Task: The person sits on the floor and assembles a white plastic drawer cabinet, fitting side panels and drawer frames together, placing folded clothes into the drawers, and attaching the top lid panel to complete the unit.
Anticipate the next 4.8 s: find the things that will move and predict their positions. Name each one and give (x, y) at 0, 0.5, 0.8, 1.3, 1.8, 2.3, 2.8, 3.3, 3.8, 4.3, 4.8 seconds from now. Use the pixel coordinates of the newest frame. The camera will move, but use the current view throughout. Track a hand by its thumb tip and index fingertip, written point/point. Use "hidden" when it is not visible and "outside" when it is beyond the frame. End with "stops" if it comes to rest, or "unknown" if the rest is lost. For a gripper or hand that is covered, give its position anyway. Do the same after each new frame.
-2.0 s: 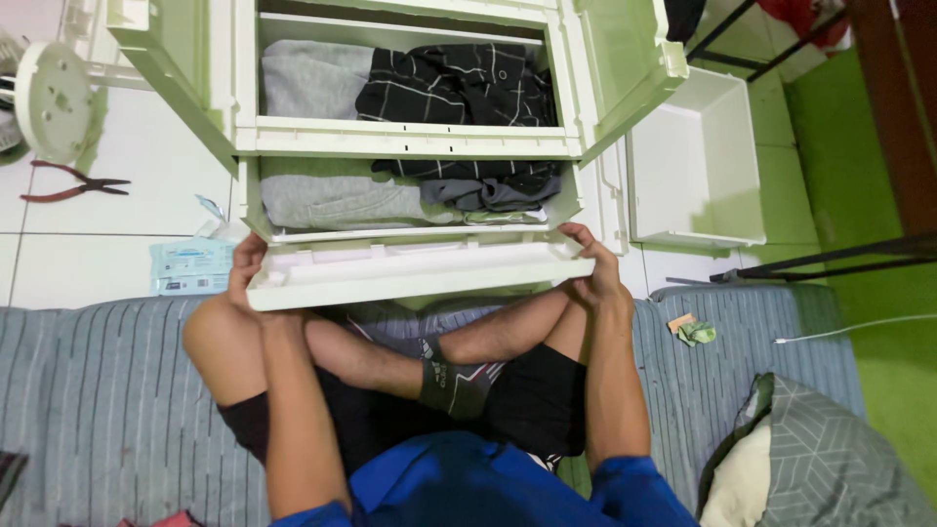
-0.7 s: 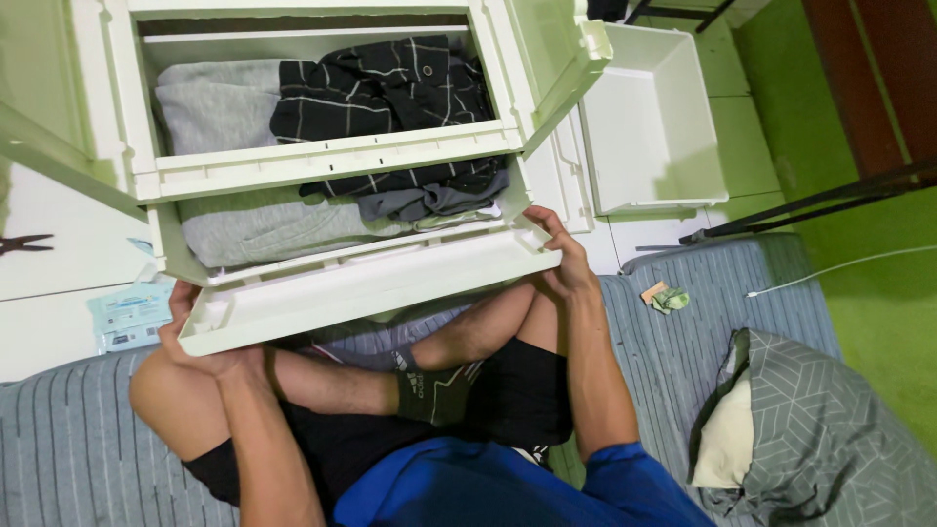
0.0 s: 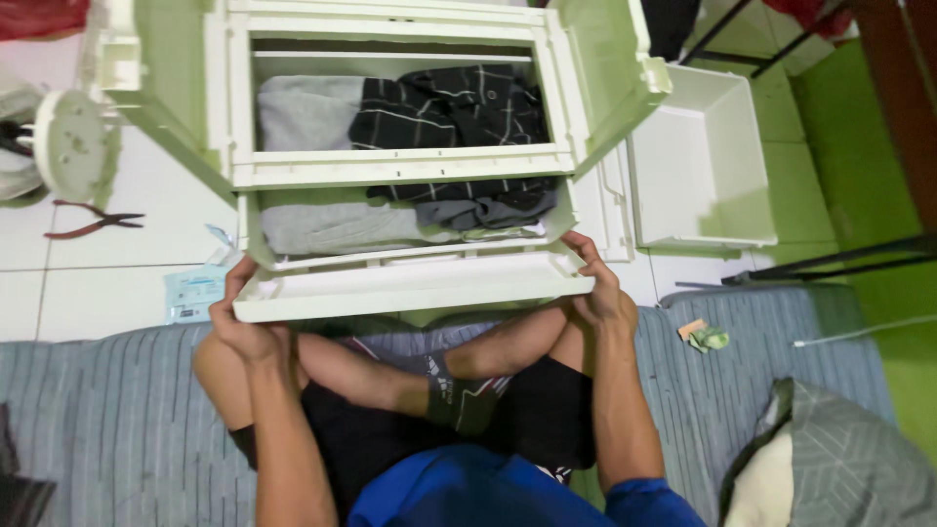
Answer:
white plastic drawer front panel: (414, 287) (411, 274) (396, 259) (395, 248) (386, 248) (382, 249) (381, 240) (382, 243) (382, 245) (380, 251) (395, 244)
left hand: (224, 293)/(252, 255) (213, 274)/(244, 251) (169, 271)/(234, 258) (175, 238)/(219, 246) (547, 252)/(562, 199) (540, 249)/(558, 204) (543, 244)/(562, 200) (543, 244)/(559, 202) (545, 247)/(555, 205) (550, 245)/(557, 205) (559, 238)/(569, 199)
right hand: (585, 269)/(566, 236) (559, 275)/(564, 235) (561, 258)/(577, 229) (563, 252)/(576, 222) (561, 246)/(575, 214) (556, 242)/(568, 209) (566, 237)/(588, 192) (694, 230)/(628, 216) (561, 242)/(573, 209) (551, 237)/(559, 213) (560, 228)/(564, 203)

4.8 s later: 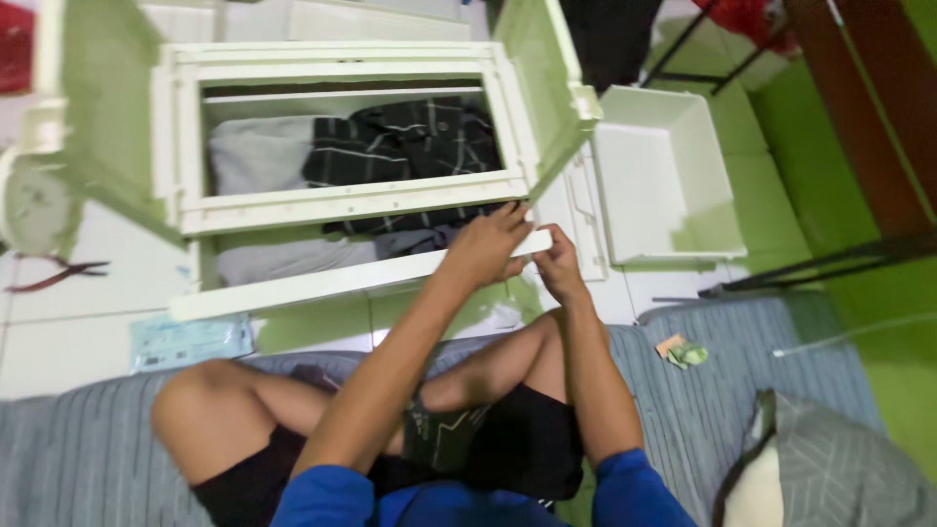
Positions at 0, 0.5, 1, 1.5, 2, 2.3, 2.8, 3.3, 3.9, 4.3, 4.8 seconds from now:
white plastic drawer front panel: (363, 277) (366, 278) (399, 270) (402, 264) (402, 265) (401, 265) (396, 265) (380, 269) (369, 273) (366, 270) (383, 266)
left hand: (526, 262)/(532, 223) (175, 266)/(178, 265) (243, 247)/(241, 266) (244, 252)/(234, 273) (249, 292)/(236, 277) (238, 291)/(236, 281) (236, 276)/(238, 275) (218, 284)/(207, 273) (211, 289)/(197, 271) (326, 272)/(296, 239) (309, 302)/(299, 182)
right hand: (529, 251)/(532, 226) (364, 313)/(365, 264) (232, 319)/(236, 287) (234, 309)/(245, 267) (238, 305)/(218, 263) (236, 305)/(218, 261) (226, 306)/(214, 265) (332, 297)/(313, 252) (430, 277)/(447, 220) (442, 277)/(456, 224) (483, 273)/(456, 169)

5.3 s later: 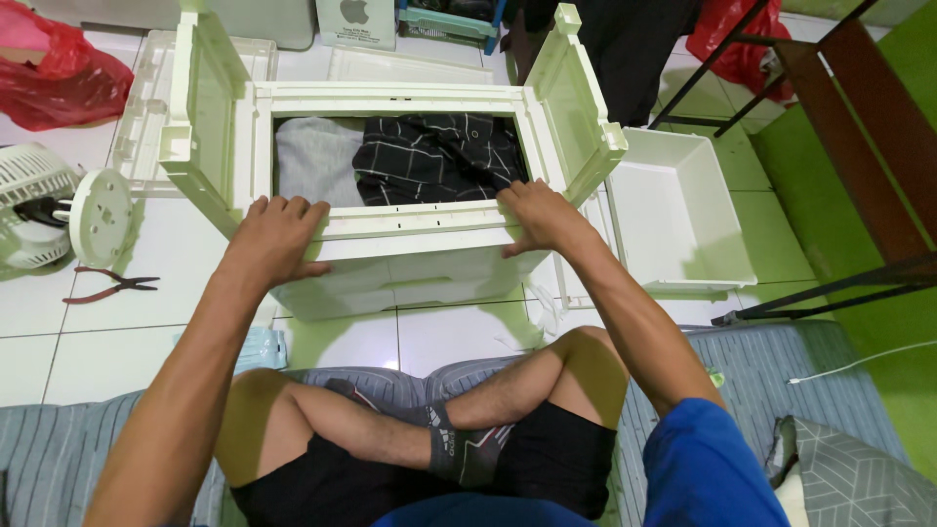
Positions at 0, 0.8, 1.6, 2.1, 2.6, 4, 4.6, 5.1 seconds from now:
white plastic drawer front panel: (410, 250) (412, 250) (392, 254) (391, 256) (396, 260) (414, 281) stops
black checked shirt: (436, 160) (436, 160) (436, 160) (436, 160) (436, 160) (453, 182) stops
left hand: (325, 272)/(320, 208) (314, 277)/(308, 218) (236, 220)/(237, 199) (267, 225)/(240, 203) (261, 228)/(238, 203) (280, 260)/(257, 241) stops
right hand: (509, 258)/(502, 200) (524, 255)/(505, 202) (474, 258)/(506, 202) (472, 258)/(505, 201) (470, 262)/(505, 206) (420, 194)/(444, 127) (375, 206)/(392, 152) (419, 196)/(436, 153)

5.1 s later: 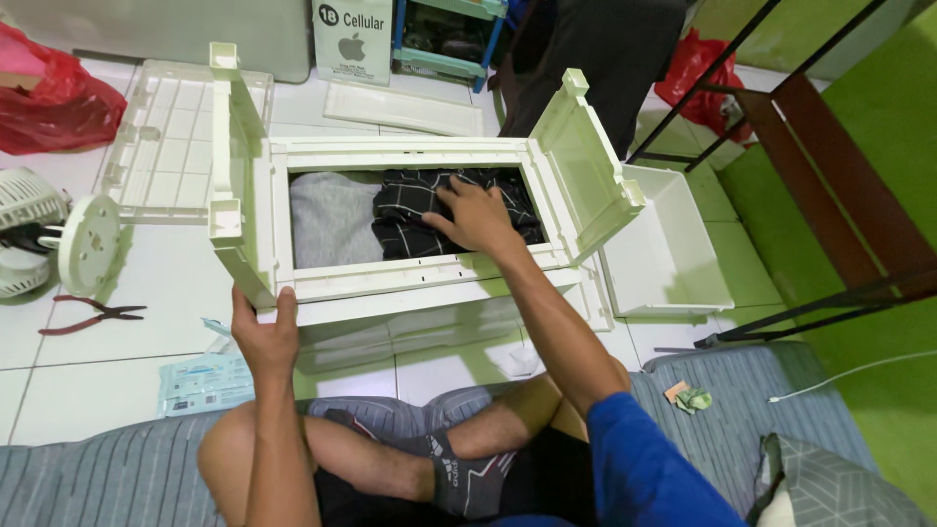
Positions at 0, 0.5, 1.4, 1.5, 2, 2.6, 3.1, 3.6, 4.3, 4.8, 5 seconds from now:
right hand: (421, 224)/(436, 183) (429, 212)/(455, 178) (428, 214)/(456, 179) (429, 213)/(458, 181) (381, 245)/(387, 196) (471, 230)/(499, 201) (444, 219)/(469, 165) (427, 210)/(466, 166) (386, 228)/(406, 173) (418, 198)/(457, 171) (434, 197)/(459, 169)

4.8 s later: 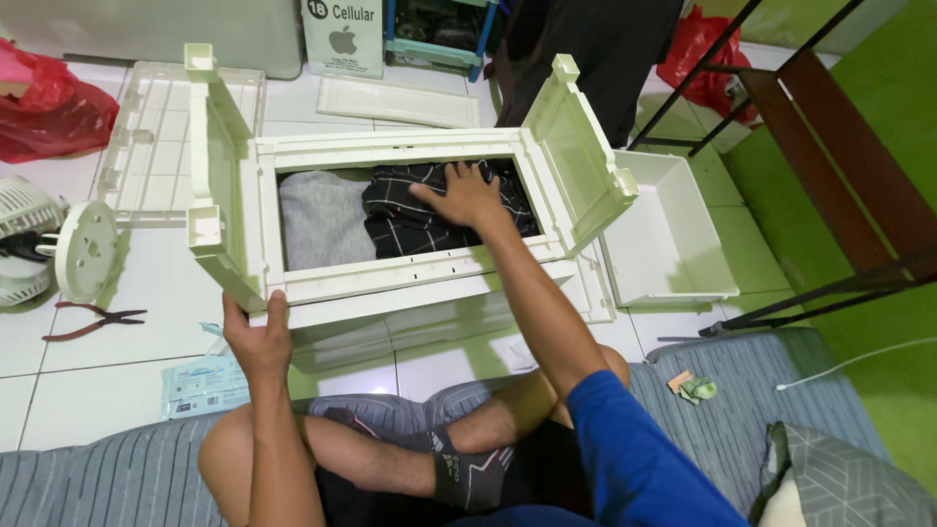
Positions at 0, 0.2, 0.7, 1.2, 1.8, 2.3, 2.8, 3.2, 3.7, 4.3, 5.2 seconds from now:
white plastic drawer cabinet: (407, 231) (407, 231) (410, 231) (413, 212) (402, 202) (372, 222) (372, 216) (378, 204) (378, 203) (381, 189) (328, 208)
left hand: (276, 292)/(254, 275) (276, 292)/(253, 276) (274, 288)/(255, 275) (275, 262)/(259, 253) (260, 225)/(243, 220) (233, 224)/(215, 206) (222, 236)/(220, 229) (217, 190)/(190, 169) (249, 177)/(183, 160) (310, 246)/(290, 220) (159, 317)/(148, 302)
right hand: (412, 192)/(451, 163) (428, 191)/(453, 161) (583, 250)/(619, 239) (566, 210)/(567, 212) (557, 208)/(563, 203) (529, 255)/(534, 251) (520, 271)/(543, 243) (507, 275)/(540, 247) (452, 327)/(503, 300) (482, 273)/(536, 239) (343, 430)/(363, 317)

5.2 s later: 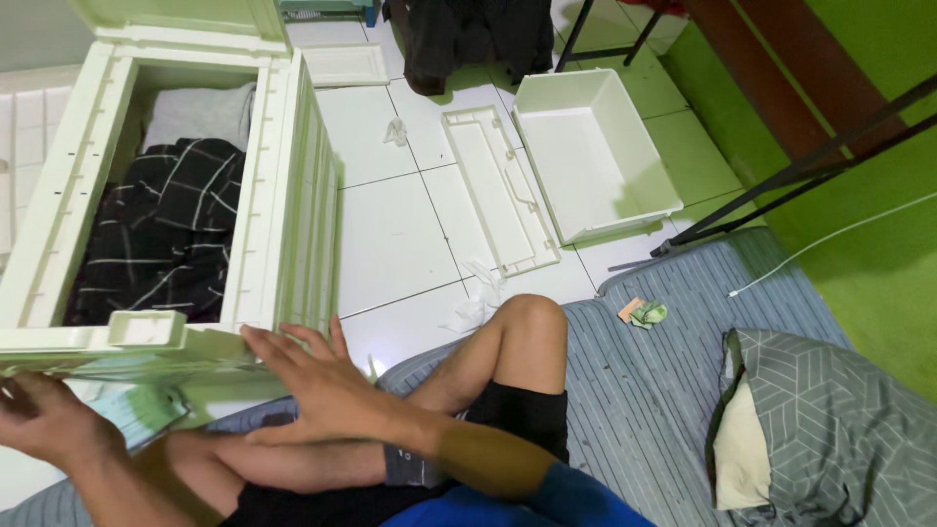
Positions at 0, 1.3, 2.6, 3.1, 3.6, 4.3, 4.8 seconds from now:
white plastic drawer cabinet: (183, 212) (203, 223) (345, 183) (344, 165) (333, 191) (359, 170) (398, 176)
left hand: (30, 370)/(14, 357) (130, 389)/(87, 393) (193, 120)/(128, 91) (171, 96)/(136, 92) (141, 192)/(124, 205) (134, 228)/(121, 232) (141, 232)/(138, 223)
right hand: (257, 446)/(252, 325) (269, 341)/(274, 287) (450, 248)/(470, 214) (474, 206)/(498, 151) (517, 181)/(532, 136) (523, 123)/(540, 103) (557, 141)/(564, 129)

